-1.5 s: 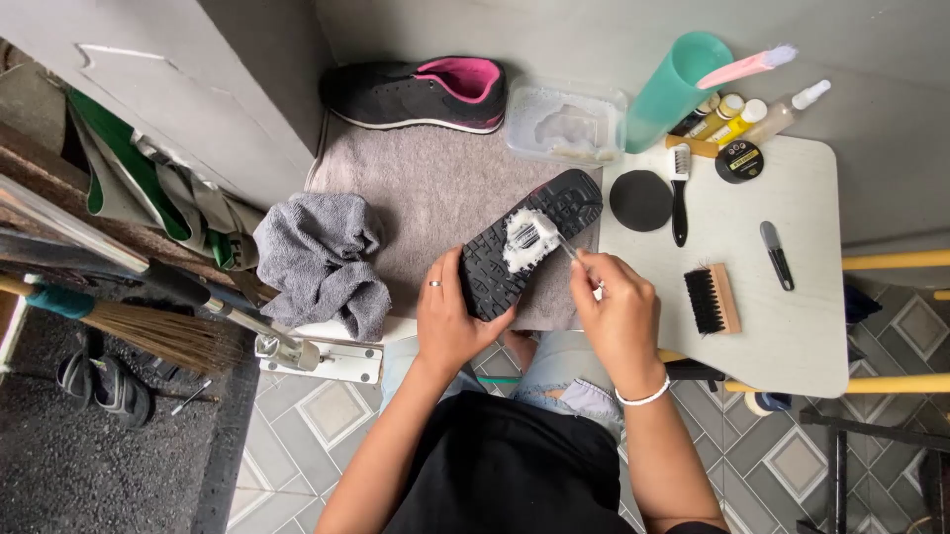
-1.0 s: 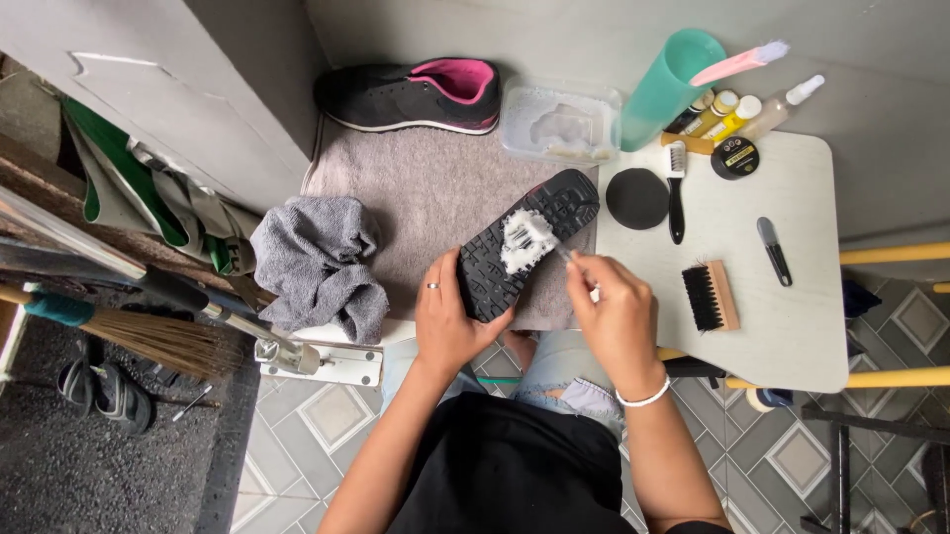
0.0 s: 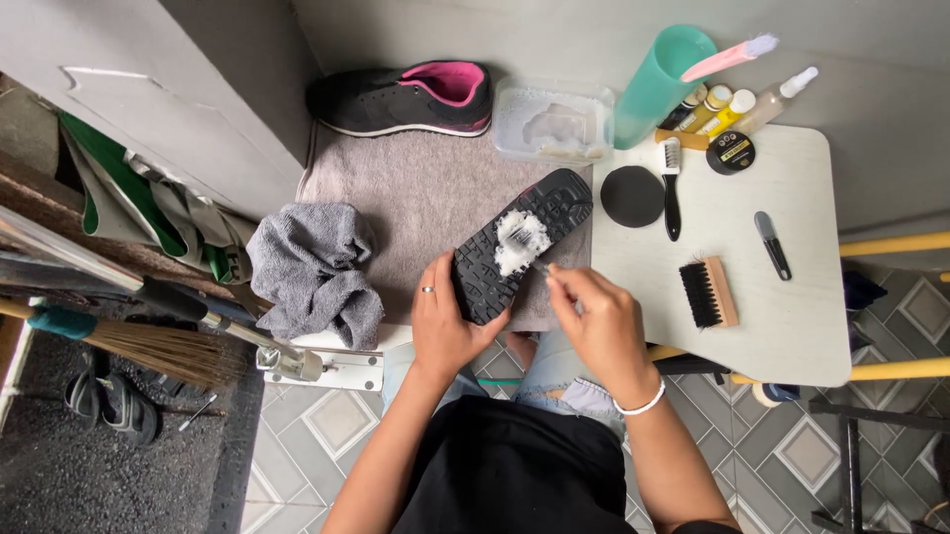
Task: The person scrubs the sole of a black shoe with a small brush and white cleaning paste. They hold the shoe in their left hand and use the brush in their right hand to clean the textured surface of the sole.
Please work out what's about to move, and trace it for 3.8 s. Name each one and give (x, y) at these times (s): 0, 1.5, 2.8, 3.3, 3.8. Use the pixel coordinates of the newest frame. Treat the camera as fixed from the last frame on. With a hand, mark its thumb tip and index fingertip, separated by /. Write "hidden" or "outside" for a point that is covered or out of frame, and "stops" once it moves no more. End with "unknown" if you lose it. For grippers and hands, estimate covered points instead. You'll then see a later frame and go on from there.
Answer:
small thin-handled scrubbing brush: (548, 271) (552, 274) (561, 253) (564, 245) (561, 259)
right hand: (552, 284)/(547, 283) (557, 288)/(553, 289) (572, 264)/(566, 254) (580, 252)/(569, 254) (566, 275)/(565, 270)

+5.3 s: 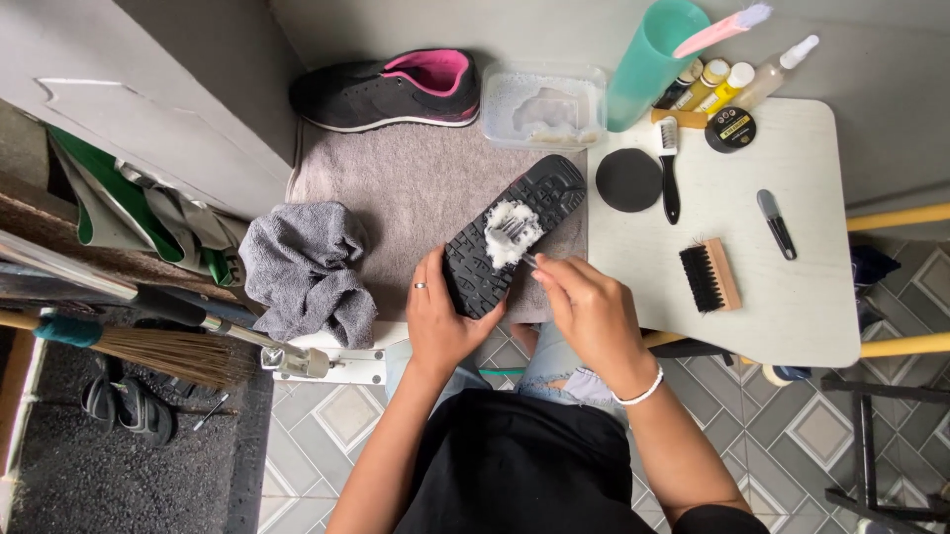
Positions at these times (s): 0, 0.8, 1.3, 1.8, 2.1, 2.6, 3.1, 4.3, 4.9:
small thin-handled scrubbing brush: (534, 264) (537, 268) (535, 271) (537, 266) (542, 259) (542, 258) (536, 268) (533, 269) (545, 229)
right hand: (538, 273)/(533, 269) (540, 279)/(538, 274) (537, 281)/(535, 277) (539, 274)/(535, 270) (546, 271)/(544, 266) (544, 269)/(542, 264) (541, 279)/(537, 274) (541, 270)/(537, 269) (553, 236)/(545, 236)

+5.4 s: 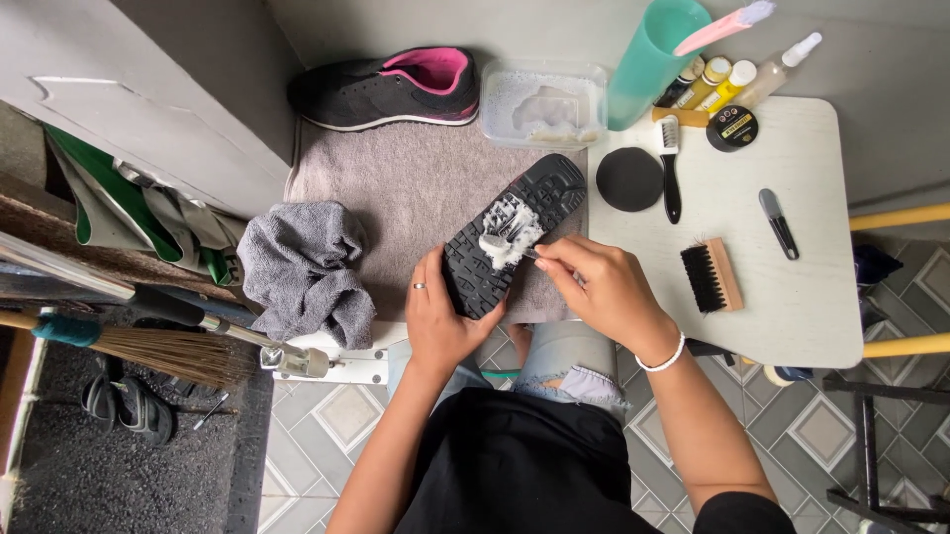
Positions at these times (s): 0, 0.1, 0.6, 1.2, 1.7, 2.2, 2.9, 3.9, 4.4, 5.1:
small thin-handled scrubbing brush: (534, 255) (547, 243) (553, 257) (554, 267) (561, 246) (533, 276) (568, 243) (618, 171) (620, 168) (561, 242)
right hand: (544, 256)/(538, 263) (555, 249)/(546, 250) (557, 268)/(553, 271) (560, 274)/(558, 275) (569, 256)/(565, 255) (534, 284)/(532, 284) (580, 256)/(573, 248) (631, 187)/(627, 177) (633, 188)/(625, 184) (575, 255)/(565, 245)

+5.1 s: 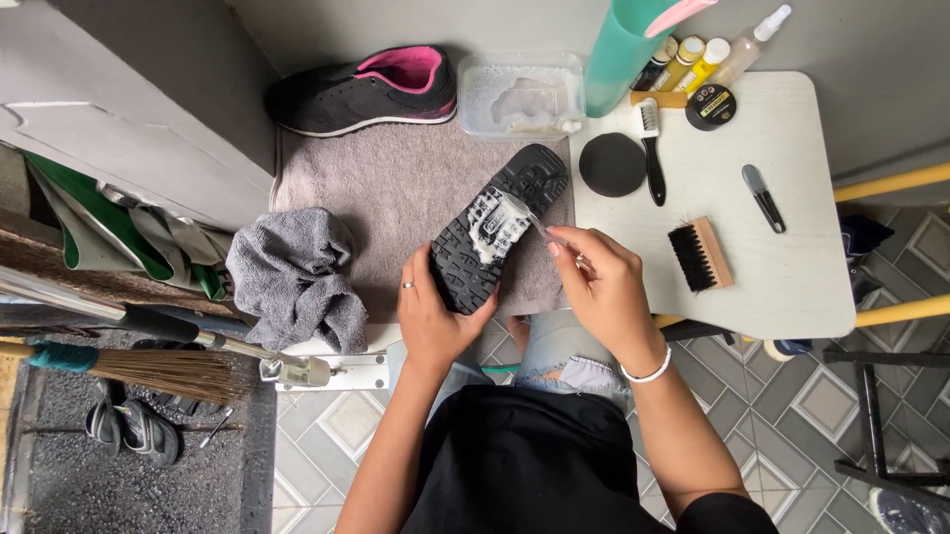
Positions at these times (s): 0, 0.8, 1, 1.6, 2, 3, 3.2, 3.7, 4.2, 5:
small thin-handled scrubbing brush: (545, 233) (543, 237) (543, 236) (538, 244) (527, 254) (533, 247) (528, 259) (533, 250) (542, 233) (545, 238)
right hand: (559, 244)/(549, 235) (552, 247)/(544, 248) (553, 247)/(547, 247) (546, 254)/(539, 249) (531, 260)/(526, 259) (544, 255)/(536, 257) (537, 267)/(529, 267) (540, 258)/(537, 255) (552, 242)/(543, 244) (553, 250)/(547, 247)

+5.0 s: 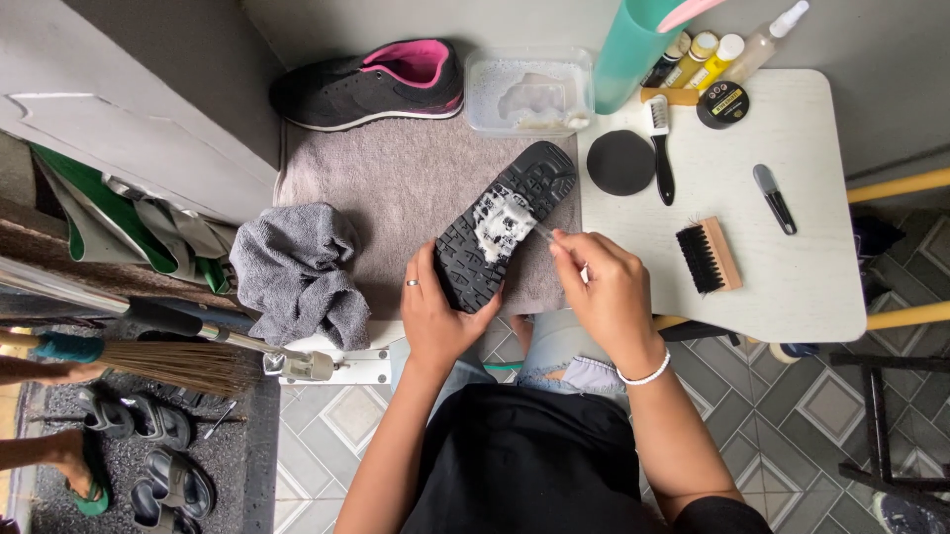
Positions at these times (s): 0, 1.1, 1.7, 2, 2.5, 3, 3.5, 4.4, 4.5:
small thin-handled scrubbing brush: (551, 237) (529, 253) (552, 232) (533, 251) (525, 255) (530, 252) (532, 243) (532, 277) (533, 277)
right hand: (559, 250)/(553, 247) (533, 262)/(529, 262) (559, 242)/(555, 241) (537, 258)/(532, 259) (532, 263)/(529, 266) (536, 261)/(532, 264) (540, 250)/(535, 255) (539, 289)/(535, 294) (541, 290)/(537, 296)

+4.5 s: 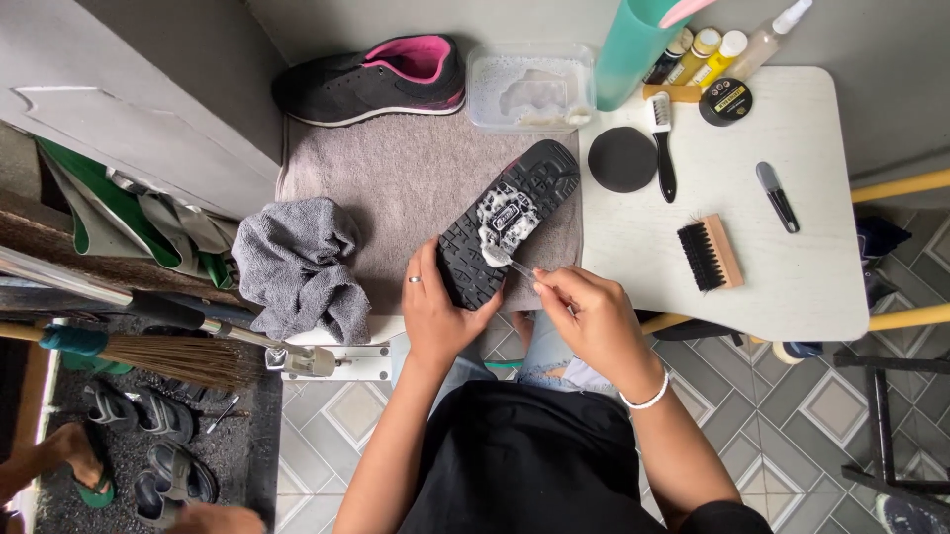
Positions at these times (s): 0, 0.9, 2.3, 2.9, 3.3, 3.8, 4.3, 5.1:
small thin-handled scrubbing brush: (533, 273) (561, 256) (611, 165) (588, 160) (595, 159) (585, 150) (625, 167) (540, 234)
right hand: (541, 285)/(537, 292) (572, 264)/(565, 267) (622, 185)/(619, 172) (590, 174)/(588, 161) (601, 171)/(599, 155) (593, 171)/(587, 154) (630, 184)/(628, 168) (551, 246)/(543, 244)

